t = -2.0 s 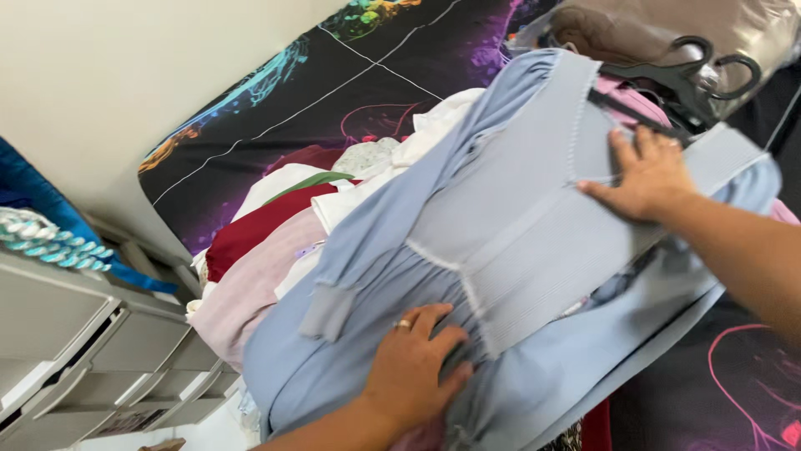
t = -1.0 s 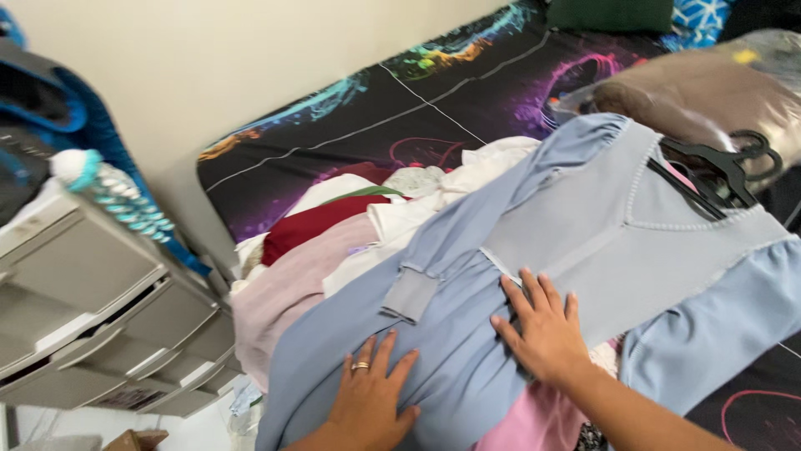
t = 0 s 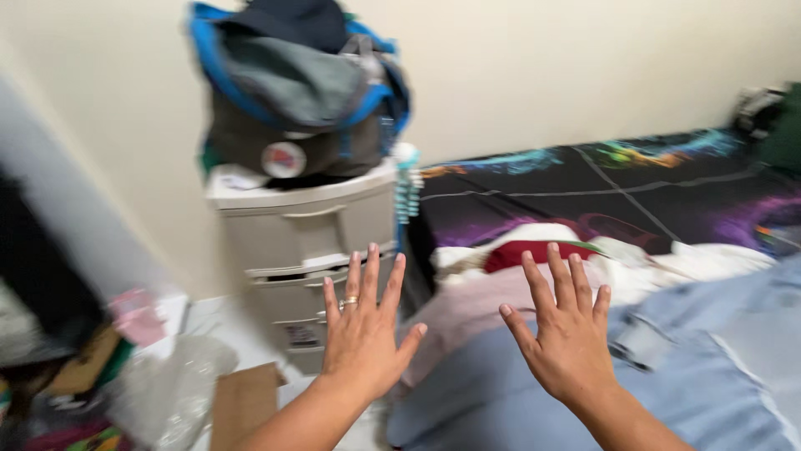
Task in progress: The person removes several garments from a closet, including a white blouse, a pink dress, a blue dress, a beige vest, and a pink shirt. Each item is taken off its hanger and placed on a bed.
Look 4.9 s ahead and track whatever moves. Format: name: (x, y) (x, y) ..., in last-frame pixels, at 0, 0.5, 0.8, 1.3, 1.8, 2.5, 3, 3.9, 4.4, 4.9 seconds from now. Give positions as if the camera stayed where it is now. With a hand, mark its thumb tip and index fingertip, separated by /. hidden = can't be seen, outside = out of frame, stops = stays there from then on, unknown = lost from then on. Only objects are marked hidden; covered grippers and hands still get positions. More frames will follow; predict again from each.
left hand: (423, 328)/(400, 249) (152, 310)/(53, 230) outside outside outside outside outside outside outside outside
right hand: (503, 312)/(527, 254) (232, 275)/(236, 198) (73, 248)/(55, 167) outside outside outside outside outside outside outside

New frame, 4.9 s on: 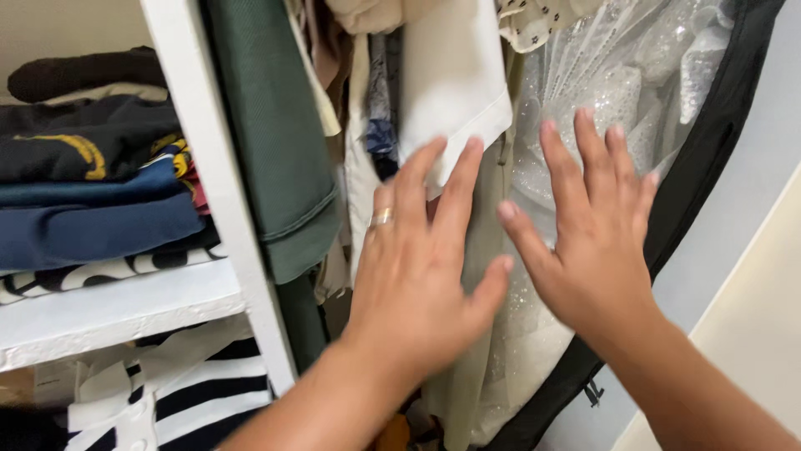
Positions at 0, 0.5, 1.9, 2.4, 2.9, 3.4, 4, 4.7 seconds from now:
khaki buttoned dress with floral sleeves on hanger: (486, 238) (486, 238) (475, 194) (460, 191) (471, 174) (482, 75) (476, 13) outside
left hand: (501, 263)/(468, 142) (520, 65)/outside (534, 39)/outside (506, 96)/(441, 6) (488, 39)/outside outside outside outside
right hand: (503, 215)/(546, 129) (522, 51)/outside outside outside outside outside outside outside

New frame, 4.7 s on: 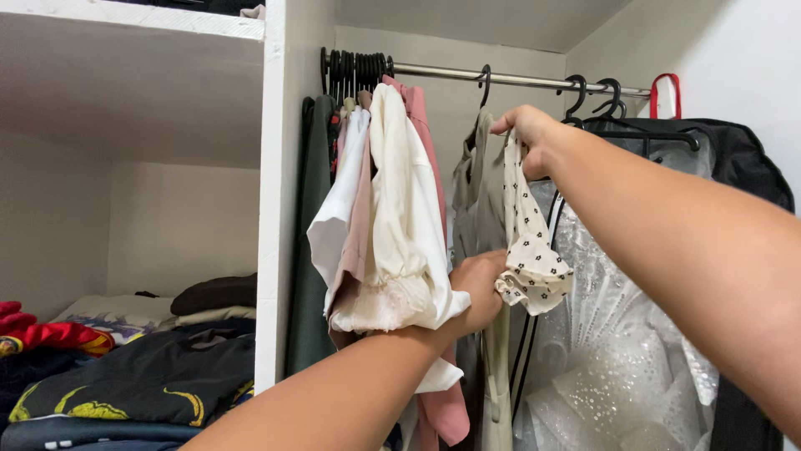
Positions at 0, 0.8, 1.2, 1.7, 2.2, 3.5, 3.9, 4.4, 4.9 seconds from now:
khaki buttoned dress with floral sleeves on hanger: (488, 313) (487, 318) (500, 393) outside outside outside outside outside hidden
left hand: (506, 279)/(524, 260) (501, 323)/(518, 276) (542, 413)/(544, 345) (534, 397)/(508, 348) (505, 297)/(497, 297) (647, 327)/(622, 324) (711, 442)/(661, 390) outside/(757, 347) outside
right hand: (494, 128)/(484, 141) (521, 148)/(515, 144) (536, 191)/(515, 195) (622, 257)/(574, 253) (670, 296)/(607, 287) (800, 324)/outside outside unknown

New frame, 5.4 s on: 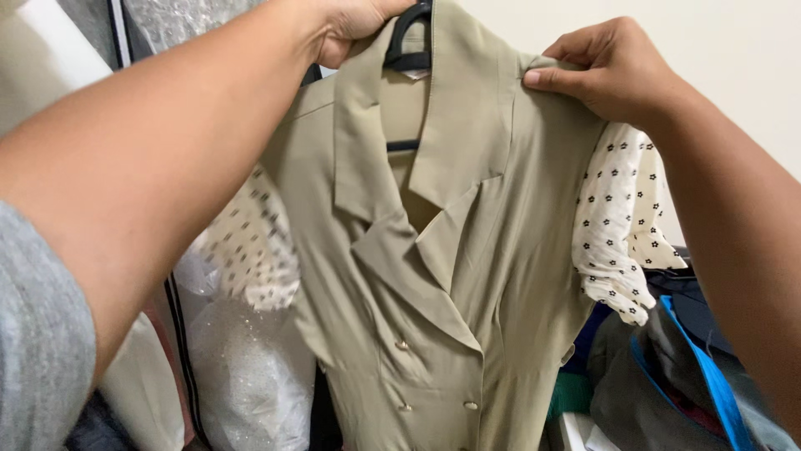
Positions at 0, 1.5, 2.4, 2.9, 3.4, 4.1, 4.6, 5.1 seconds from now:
khaki buttoned dress with floral sleeves on hanger: (432, 276) (415, 292) (454, 277) (467, 280) (498, 313) (507, 402) outside outside
left hand: (423, 6)/(428, 45) (433, 51)/(439, 58) (417, 76)/(386, 31) (425, 116)/(465, 91) (459, 176)/(460, 158) (454, 190)/(478, 172) (483, 229)/(515, 229) (739, 399)/outside
right hand: (527, 77)/(533, 74) (485, 86)/(489, 83) (539, 40)/(563, 28) (571, 31)/(601, 27) (585, 71)/(616, 59) (592, 178)/(615, 167) (712, 267)/(731, 256) outside

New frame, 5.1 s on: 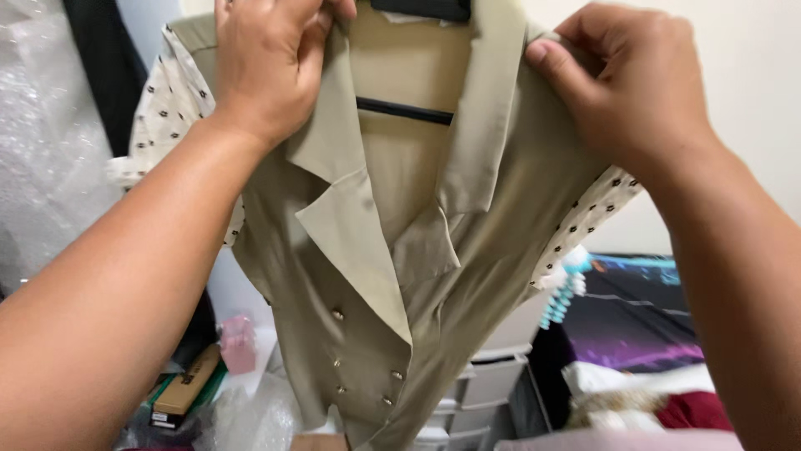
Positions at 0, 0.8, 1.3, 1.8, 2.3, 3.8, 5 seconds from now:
khaki buttoned dress with floral sleeves on hanger: (388, 263) outside outside outside outside outside hidden
left hand: (304, 34)/(332, 25) (733, 168)/(782, 168) outside outside outside outside/(752, 415) (261, 378)/(178, 329)
right hand: (533, 51)/(554, 49) outside outside outside outside outside (309, 351)/(301, 282)

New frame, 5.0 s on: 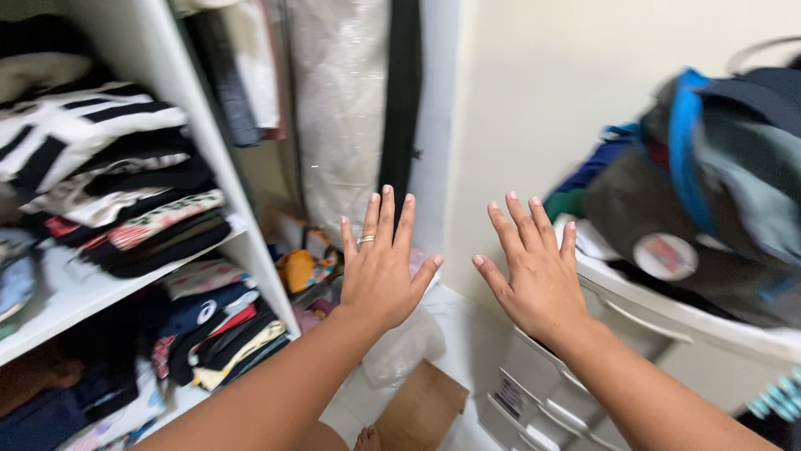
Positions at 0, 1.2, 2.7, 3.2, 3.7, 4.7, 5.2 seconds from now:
dusty pink shirt: (273, 81) (273, 81) outside outside outside outside outside
left hand: (437, 258)/(406, 195) (314, 78)/(283, 36) outside outside outside outside outside
right hand: (477, 260)/(495, 206) (320, 74)/(326, 42) outside outside outside outside outside

